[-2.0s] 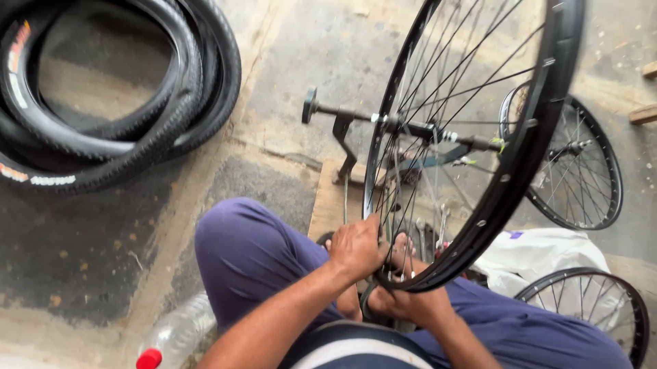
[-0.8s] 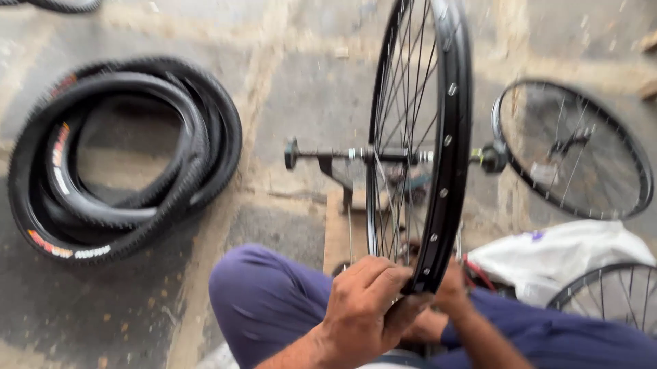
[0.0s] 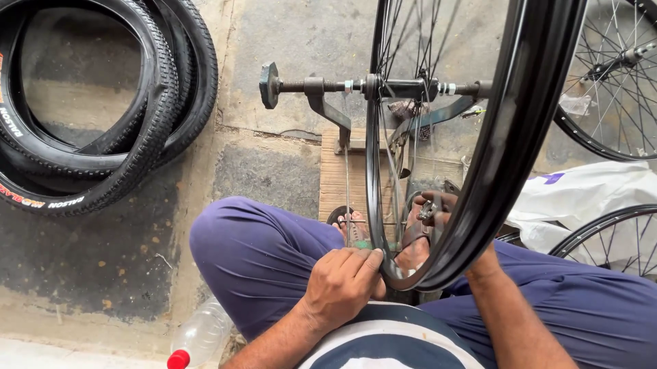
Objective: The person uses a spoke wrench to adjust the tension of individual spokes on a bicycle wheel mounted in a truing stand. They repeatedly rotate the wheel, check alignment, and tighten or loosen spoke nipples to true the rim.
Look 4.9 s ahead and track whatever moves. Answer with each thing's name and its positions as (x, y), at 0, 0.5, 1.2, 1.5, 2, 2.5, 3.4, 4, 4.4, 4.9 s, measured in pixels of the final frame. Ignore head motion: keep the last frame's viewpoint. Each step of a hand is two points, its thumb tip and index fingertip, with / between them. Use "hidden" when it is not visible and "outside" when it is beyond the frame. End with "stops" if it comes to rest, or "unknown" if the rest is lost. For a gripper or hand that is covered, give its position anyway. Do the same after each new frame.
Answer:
black spoked bicycle wheel: (452, 108) (467, 106) (490, 86) (475, 98) (463, 86) (469, 89) (456, 76) (454, 86) (456, 81) (463, 82)
small round metal spoke wrench: (427, 212) (428, 222) (435, 212) (428, 213) (412, 212) (408, 213) (408, 227) (383, 203) (402, 228) (408, 232)
left hand: (376, 273)/(378, 250) (424, 305)/(409, 277) (412, 283)/(410, 257) (406, 281)/(404, 259) (397, 177)/(393, 169) (405, 205)/(407, 190) (415, 237)/(409, 220) (396, 214)/(393, 194) (403, 240)/(418, 212) (407, 244)/(419, 226)
right hand: (435, 214)/(426, 197) (409, 227)/(407, 221) (438, 213)/(430, 197) (431, 211)/(427, 203) (418, 213)/(413, 199) (409, 219)/(412, 205) (417, 264)/(414, 254) (425, 270)/(422, 259) (440, 273)/(441, 253) (429, 274)/(426, 259)

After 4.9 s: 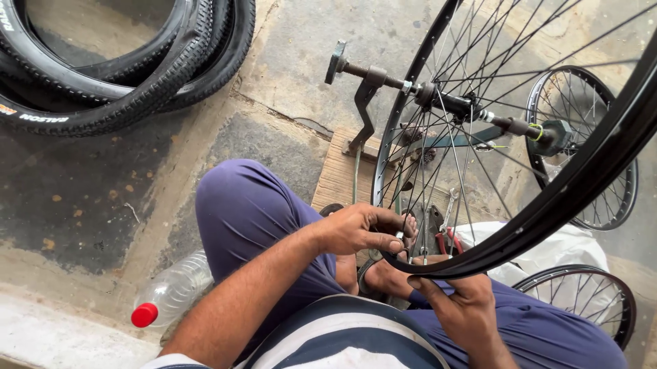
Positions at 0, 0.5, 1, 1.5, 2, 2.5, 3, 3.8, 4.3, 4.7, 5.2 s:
black spoked bicycle wheel: (488, 113) (480, 118) (484, 120) (486, 117) (484, 117) (484, 123) (479, 127) (477, 125) (477, 124) (481, 124) (482, 127)
small round metal spoke wrench: (400, 237) (393, 211) (396, 228) (392, 224) (394, 224) hidden hidden hidden hidden hidden (403, 239)
left hand: (398, 247)/(410, 234) (392, 219)/(403, 203) (397, 238)/(398, 219) (402, 236)/(395, 214) (399, 214)/(383, 215) (442, 219)/(421, 180) (438, 225)/(418, 181) (439, 220)/(420, 183) (440, 218)/(422, 185) (432, 220)/(412, 180) (420, 213)/(405, 175)
right hand: (414, 278)/(414, 263) (424, 282)/(432, 263) (446, 282)/(452, 262) (433, 242)/(430, 231) (392, 222)/(386, 211) (420, 207)/(402, 196) (408, 215)/(411, 204) (404, 237)/(401, 222) (400, 243)/(399, 223) (399, 233)/(409, 228) (406, 237)/(404, 218)

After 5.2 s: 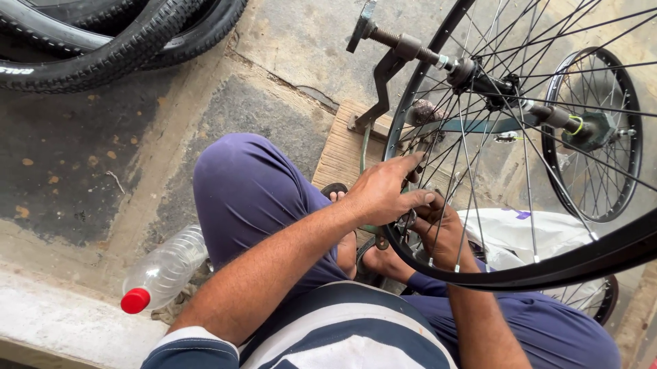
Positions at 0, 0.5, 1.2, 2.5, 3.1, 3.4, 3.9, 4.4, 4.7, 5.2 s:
black spoked bicycle wheel: (508, 108) (511, 111) (512, 109) (507, 97) (458, 85) (462, 87) (497, 105) (493, 122) (493, 123) (508, 121)
small round metal spoke wrench: (407, 220) (408, 232) (417, 243) (397, 227) hidden hidden hidden (417, 210) (415, 210) (410, 210)
left hand: (430, 196)/(416, 154) (440, 204)/(422, 160) (450, 205)/(428, 167) (441, 193)/(426, 164) (403, 180)/(394, 143) (407, 170)/(395, 137) (395, 265)/(405, 246) (376, 258)/(385, 234) (377, 259)/(384, 237) (397, 271)/(403, 253)
right hand: (411, 219)/(410, 199) (423, 232)/(409, 219) (434, 247)/(412, 227) (418, 225)/(405, 192) (376, 200)/(382, 185) (385, 191)/(383, 172) (433, 213)/(432, 207) (422, 215)/(429, 205) (421, 215)/(429, 207) (418, 213)/(420, 208)

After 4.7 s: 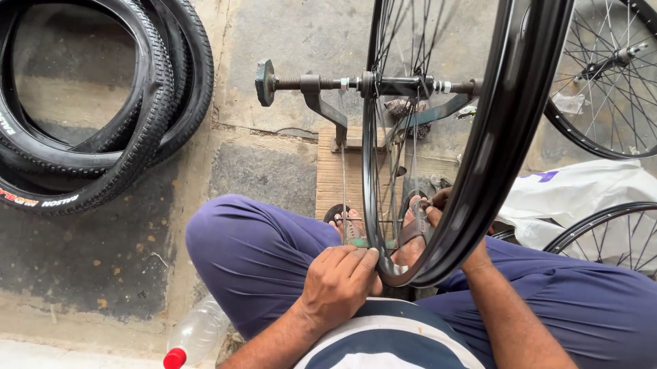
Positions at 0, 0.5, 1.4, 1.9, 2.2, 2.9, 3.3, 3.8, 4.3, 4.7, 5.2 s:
black spoked bicycle wheel: (441, 108) (441, 106) (442, 108) (454, 101) (444, 89) (445, 88) (443, 82) (444, 86) (447, 104) stops
small round metal spoke wrench: (422, 208) (418, 209) (395, 209) (385, 208) (390, 211) (386, 209) (385, 216) (383, 225) (401, 206) (415, 191) (414, 199)
left hand: (375, 272)/(374, 249) (386, 281)/(381, 263) (373, 271)/(373, 252) (377, 274)/(377, 253) (384, 271)/(382, 253) (392, 277)/(385, 255) (429, 279)/(416, 256) (397, 281)/(389, 264) (424, 173)/(425, 90) (385, 262)/(421, 235) (354, 221)/(353, 211)
right hand: (430, 211)/(435, 201) (428, 210)/(428, 204) (399, 211)/(396, 197) (392, 211)/(388, 193) (394, 209)/(394, 195) (376, 212)/(393, 208) (414, 231)/(395, 213) (384, 227)/(380, 211) (384, 206)/(377, 189) (417, 199)/(418, 186) (417, 200)/(418, 192)

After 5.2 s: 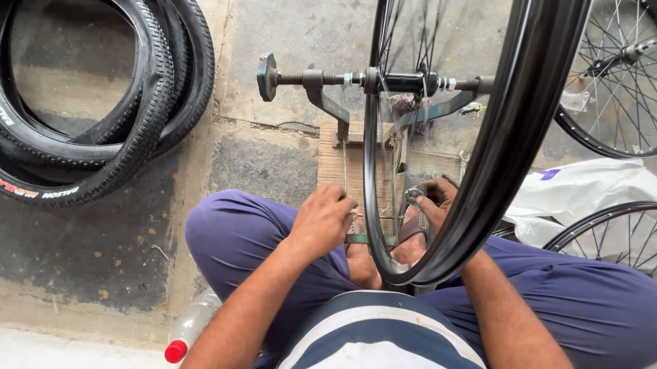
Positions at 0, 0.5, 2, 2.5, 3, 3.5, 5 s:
black spoked bicycle wheel: (452, 103) (452, 103) (452, 103) (452, 103) (455, 100) (452, 98) (460, 85)
small round metal spoke wrench: (414, 195) (414, 193) (410, 191) (410, 190) (402, 201) (391, 205) (383, 194)
left hand: (354, 216)/(353, 206) (351, 214)/(355, 212) (353, 215)/(354, 207) (356, 217)/(355, 204) (375, 272)/(375, 248) (375, 272)/(372, 250) (383, 171)/(377, 143)
right hand: (417, 196)/(419, 188) (417, 195)/(419, 187) (417, 193)/(418, 183) (415, 193)/(417, 183) (405, 199)/(404, 186) (392, 206)/(390, 188) (391, 192)/(386, 184)

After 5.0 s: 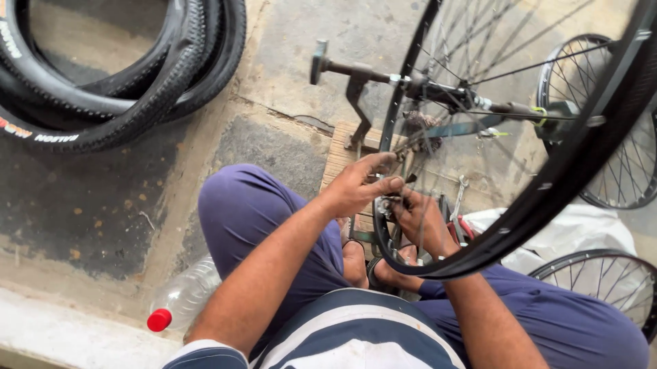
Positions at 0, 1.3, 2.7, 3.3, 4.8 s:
black spoked bicycle wheel: (483, 113) (486, 107) (478, 124) (464, 121) (462, 120)
small round metal spoke wrench: (387, 203) (386, 217) (390, 212) hidden hidden
left hand: (397, 179)/(393, 152) (413, 196)/(398, 161) (397, 197)/(391, 159) (397, 199)/(389, 162) (402, 198)/(392, 161)
right hand: (395, 202)/(391, 194) (387, 219)/(394, 209) (391, 213)/(391, 200) (382, 217)/(386, 207) (387, 226)/(377, 210)

